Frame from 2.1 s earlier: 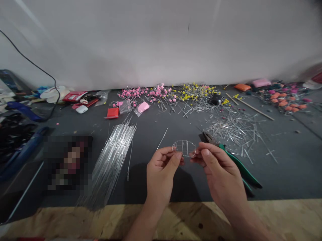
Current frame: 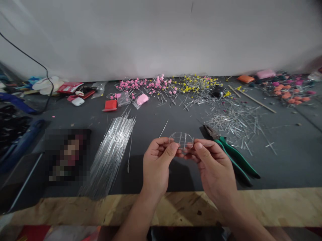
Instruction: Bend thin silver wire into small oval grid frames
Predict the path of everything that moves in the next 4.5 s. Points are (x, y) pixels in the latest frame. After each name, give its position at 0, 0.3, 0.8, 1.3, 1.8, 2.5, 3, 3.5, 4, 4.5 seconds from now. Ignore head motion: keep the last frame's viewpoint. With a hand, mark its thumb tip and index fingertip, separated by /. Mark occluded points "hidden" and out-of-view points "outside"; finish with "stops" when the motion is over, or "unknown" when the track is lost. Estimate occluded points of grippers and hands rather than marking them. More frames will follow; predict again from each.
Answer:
thin straight silver wire: hidden (194, 142) (197, 142) (194, 141) (194, 146) (195, 150) (195, 149) (196, 148) (196, 148) (198, 149)
left hand: (176, 143)/(172, 141) (181, 146)/(174, 141) (177, 144)/(170, 140) (174, 143)/(167, 139) (177, 144)/(172, 142) (175, 146)/(167, 144) (176, 147)/(167, 146) (174, 147)/(167, 144) (176, 147)/(169, 144) (178, 148)/(171, 144)
right hand: (198, 143)/(195, 143) (199, 141)/(197, 143) (202, 141)/(201, 143) (202, 141)/(201, 142) (200, 145)/(197, 145) (194, 149)/(193, 147) (198, 148)/(193, 148) (202, 147)/(198, 147) stops

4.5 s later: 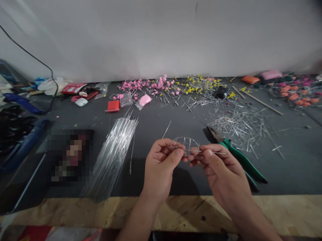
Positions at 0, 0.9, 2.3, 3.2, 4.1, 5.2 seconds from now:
oval silver wire grid frame: (185, 147) (181, 144) (186, 145) (184, 144) (186, 145) (199, 154)
thin straight silver wire: (203, 151) (207, 148) (200, 150) (196, 153) (197, 151) hidden
left hand: (182, 150)/(175, 146) (178, 147)/(173, 145) (180, 147)/(178, 143) (173, 144)/(177, 142) (181, 147)/(180, 141) (191, 153)/(191, 146)
right hand: (205, 149)/(202, 149) (212, 145)/(210, 147) (202, 150)/(199, 149) (202, 150)/(200, 155) (200, 151)/(198, 157) (210, 152)/(204, 149)

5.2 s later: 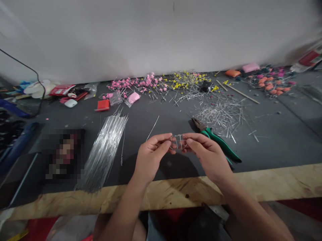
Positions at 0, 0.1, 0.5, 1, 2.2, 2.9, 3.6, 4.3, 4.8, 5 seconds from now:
oval silver wire grid frame: (179, 142) (178, 142) (177, 143) (174, 142) (173, 145) (172, 145) (177, 137) (174, 137) (173, 137) (171, 137)
left hand: (171, 142)/(172, 135) (170, 142)/(172, 135) (168, 142)/(171, 138) (165, 138)/(170, 137) (166, 139)/(172, 137) (161, 136)/(171, 136) (179, 147)/(171, 140) (167, 136)/(168, 134) (167, 137)/(166, 134) (165, 138)/(164, 135)
right hand: (188, 139)/(183, 137) (187, 139)/(182, 138) (187, 138)/(181, 138) (183, 139)/(179, 138) (181, 140)/(176, 140) (181, 141)/(173, 141) (180, 140)/(183, 134) (181, 139)/(179, 138) (180, 136)/(179, 141) (179, 136)/(178, 139)

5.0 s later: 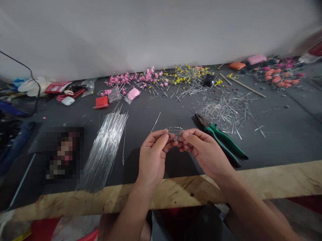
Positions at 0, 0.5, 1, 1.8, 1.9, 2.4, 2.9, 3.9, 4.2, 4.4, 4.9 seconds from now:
oval silver wire grid frame: (175, 134) (172, 135) (172, 134) (172, 130) (172, 130) (168, 130) (166, 130) (167, 130) (165, 130) (163, 129) (167, 131)
left hand: (168, 135)/(167, 133) (169, 137)/(167, 136) (168, 137)/(165, 134) (164, 133)/(164, 132) (164, 132)/(164, 133) (159, 132)/(160, 135) (158, 130)/(158, 134) (156, 130)/(157, 134) (156, 130)/(158, 134) (155, 129)/(155, 133) (157, 131)/(158, 133)
right hand: (183, 133)/(182, 137) (178, 137)/(179, 140) (178, 138)/(180, 141) (182, 132)/(179, 135) (181, 133)/(178, 136) (174, 140)/(176, 134) (177, 133)/(174, 135) (172, 136)/(171, 136) (174, 134)/(173, 138) (171, 138)/(171, 136) (174, 134)/(174, 138)

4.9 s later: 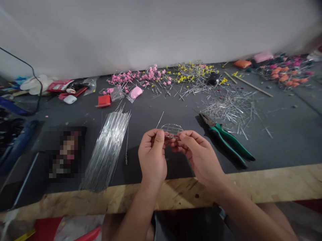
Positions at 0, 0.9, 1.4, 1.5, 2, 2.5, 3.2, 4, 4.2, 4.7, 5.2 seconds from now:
oval silver wire grid frame: (172, 131) (170, 130) (174, 133) (174, 133) (175, 134) (175, 134) (175, 133) (182, 134) stops
left hand: (162, 131)/(163, 133) (162, 130)/(162, 133) (167, 132)/(166, 134) (167, 132)/(167, 134) (168, 133)/(168, 135) (166, 133)/(166, 134) (174, 135)/(173, 136) (183, 139)/(181, 137) (186, 140)/(185, 137) (181, 138)/(184, 136) (182, 138)/(185, 137)
right hand: (179, 134)/(180, 138) (180, 135)/(179, 136) (179, 136)/(178, 140) (178, 137)/(178, 141) (178, 139)/(181, 146) (180, 139)/(180, 146) (179, 138)/(178, 142) (188, 138)/(187, 136) stops

